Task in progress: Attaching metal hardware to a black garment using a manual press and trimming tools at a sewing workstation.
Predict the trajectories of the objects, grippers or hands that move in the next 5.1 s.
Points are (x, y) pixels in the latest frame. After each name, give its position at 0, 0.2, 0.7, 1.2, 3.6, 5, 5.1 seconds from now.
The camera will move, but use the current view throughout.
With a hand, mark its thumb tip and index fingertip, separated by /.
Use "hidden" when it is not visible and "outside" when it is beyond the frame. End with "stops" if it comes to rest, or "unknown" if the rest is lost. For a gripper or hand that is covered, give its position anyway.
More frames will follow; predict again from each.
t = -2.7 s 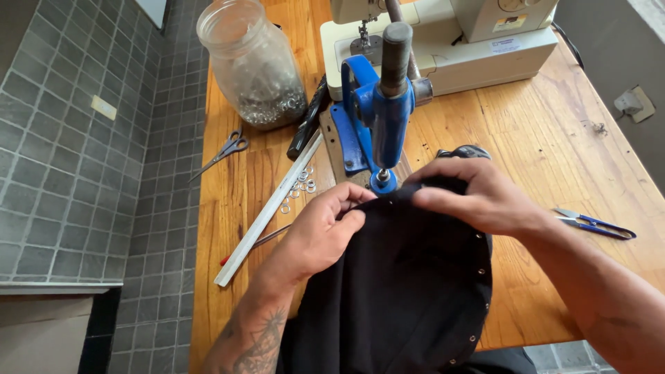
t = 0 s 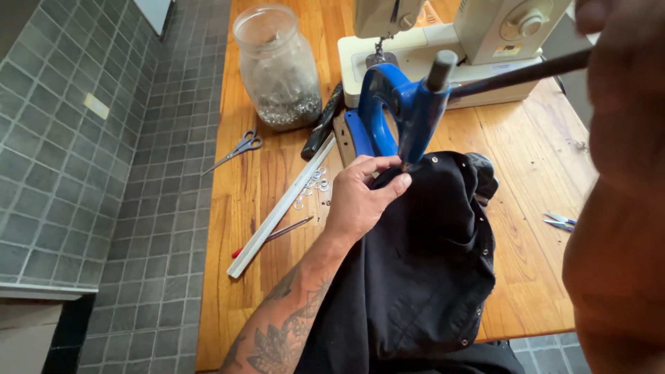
black garment: (410, 265) (411, 265) (412, 261) (409, 267) (437, 283) (451, 247) (446, 240)
press lever with blue grip: hidden (536, 96) (522, 133) (477, 65) (411, 8) stops
left hand: (409, 179)/(403, 163) (410, 181)/(402, 163) (410, 180)/(401, 166) (409, 179)/(400, 165) (273, 356)/(274, 348) (278, 86)/(276, 89) (284, 64)/(286, 52)

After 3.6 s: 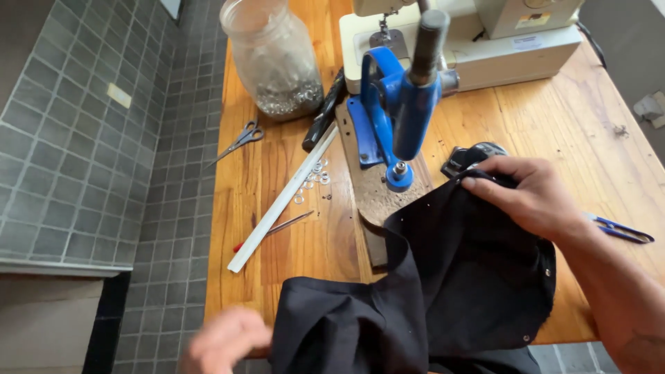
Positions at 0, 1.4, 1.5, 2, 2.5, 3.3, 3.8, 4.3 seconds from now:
black garment: (436, 286) (454, 249) (449, 241) (447, 239) (444, 236) (434, 249) (433, 275) (425, 283)
handful of metal eyelets: hidden hidden hidden hidden hidden (252, 0) (289, 112) (323, 216)
left hand: (264, 354)/(266, 345) (283, 71)/(282, 74) (287, 48)/(290, 35) (285, 61)/(277, 59) (294, 60)/(281, 62) outside/(266, 8) (338, 203)/(324, 209) (310, 221)/(327, 227)
right hand: (470, 182)/(470, 183) (461, 200)/(459, 201) (459, 195)/(457, 197) (454, 197)/(453, 202) (455, 202)/(450, 203) (456, 197)/(456, 202) (451, 203)/(451, 202) (454, 204)/(456, 202)

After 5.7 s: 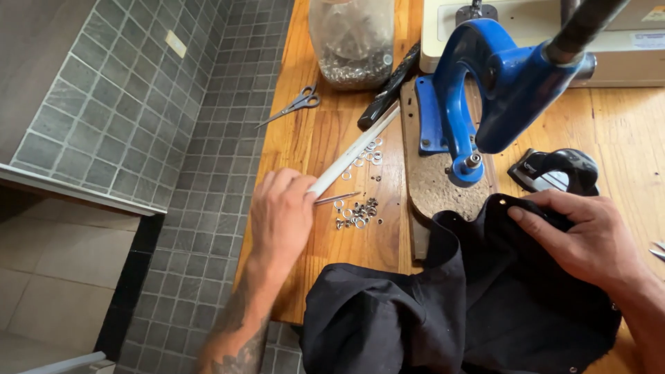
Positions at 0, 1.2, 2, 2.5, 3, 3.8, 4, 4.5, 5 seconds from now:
black garment: (462, 301) (479, 297) (484, 291) (473, 281) (473, 271) (466, 273) (468, 274) (460, 272) (461, 281)
press lever with blue grip: (569, 8) (569, 8) (569, 8) (569, 8) (569, 8) (569, 8) (569, 8) (625, 27) outside
left hand: (318, 198)/(316, 188) (478, 160)/(477, 154) (467, 212)/(463, 206) (465, 174)/(465, 177) (459, 156)/(462, 168) (461, 157)/(470, 152) (479, 168)/(467, 152) (474, 166)/(471, 153) (475, 169)/(474, 152)
right hand: (516, 214)/(520, 214) (515, 212)/(511, 212) (535, 196)/(524, 196) (483, 182)/(483, 177) (482, 157)/(483, 167) (481, 156)/(486, 162) (483, 143)/(486, 141) unknown

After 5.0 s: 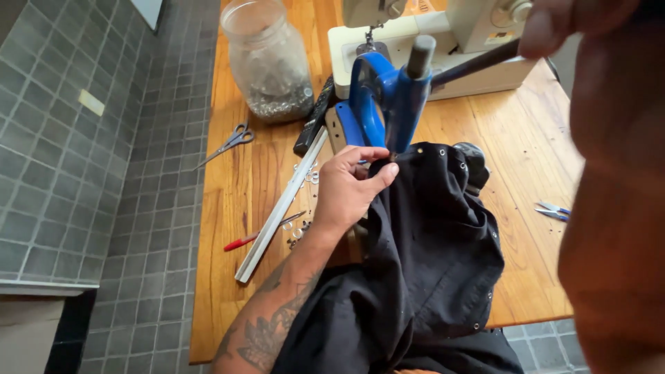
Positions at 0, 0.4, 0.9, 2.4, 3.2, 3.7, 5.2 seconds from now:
black garment: (405, 265) (405, 264) (404, 264) (425, 274) (428, 272) (430, 291) (438, 275)
press lever with blue grip: (494, 57) (507, 94) (521, 121) (418, 12) stops
left hand: (395, 167)/(391, 154) (398, 171)/(390, 152) (397, 168)/(389, 150) (389, 357)/(342, 248) outside/(342, 364) (284, 264)/(286, 268) (390, 159)/(389, 157)
right hand: outside/(551, 29) (658, 139)/(623, 160) outside/(621, 219) (421, 187)/(423, 188) (489, 180)/(473, 172) (457, 222)/(451, 222) (445, 211)/(444, 213)

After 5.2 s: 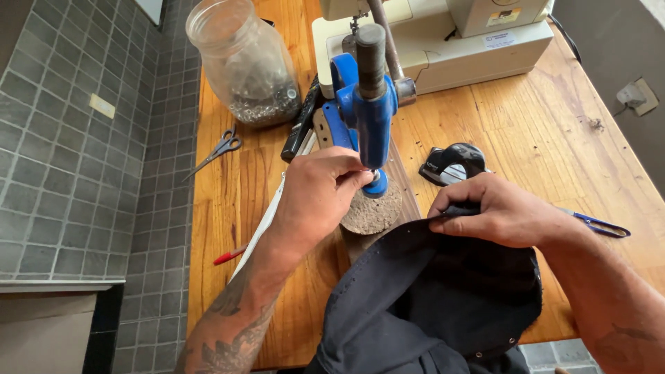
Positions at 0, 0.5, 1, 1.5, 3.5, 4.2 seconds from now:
black garment: (426, 299) (426, 300) (427, 298) (425, 289) (400, 280) (398, 280)
press lever with blue grip: (380, 19) (380, 19) (380, 19) (380, 19) hidden (448, 77)
left hand: (370, 175)/(368, 172) (375, 177)/(368, 179) (373, 176)/(367, 175) (387, 212)/(387, 211) (377, 178)/(370, 169) (377, 176)/(371, 164)
right hand: (434, 228)/(434, 229) (434, 227)/(433, 229) (435, 225)/(432, 226) (405, 198)/(406, 195) unknown

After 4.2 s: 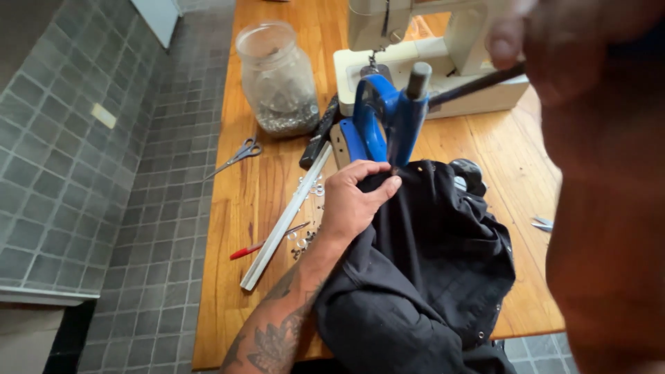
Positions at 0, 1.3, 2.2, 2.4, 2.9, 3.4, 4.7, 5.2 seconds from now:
black garment: (414, 272) (417, 272) (407, 293) (406, 297) (412, 296) (424, 290) (426, 276) (418, 275)
press lever with blue grip: (494, 79) (441, 29) (416, 45) stops
small metal eyelet: hidden (395, 176) (416, 260) (423, 286) (422, 276) (429, 267) (434, 203) hidden
small metal eyelet: hidden hidden hidden hidden hidden (381, 175) (394, 178) (394, 178)
left hand: (398, 180)/(392, 169) (400, 183)/(393, 172) (327, 204)/(324, 199) (309, 240)/(310, 230) (324, 248)/(321, 243) (380, 177)/(379, 177) (390, 193)/(399, 214) (391, 193)/(393, 195)
right hand: outside outside (426, 259)/(417, 250) (436, 290)/(424, 290) (436, 279)/(425, 281) (445, 269)/(432, 272) (438, 200)/(432, 200) (405, 193)/(410, 193)

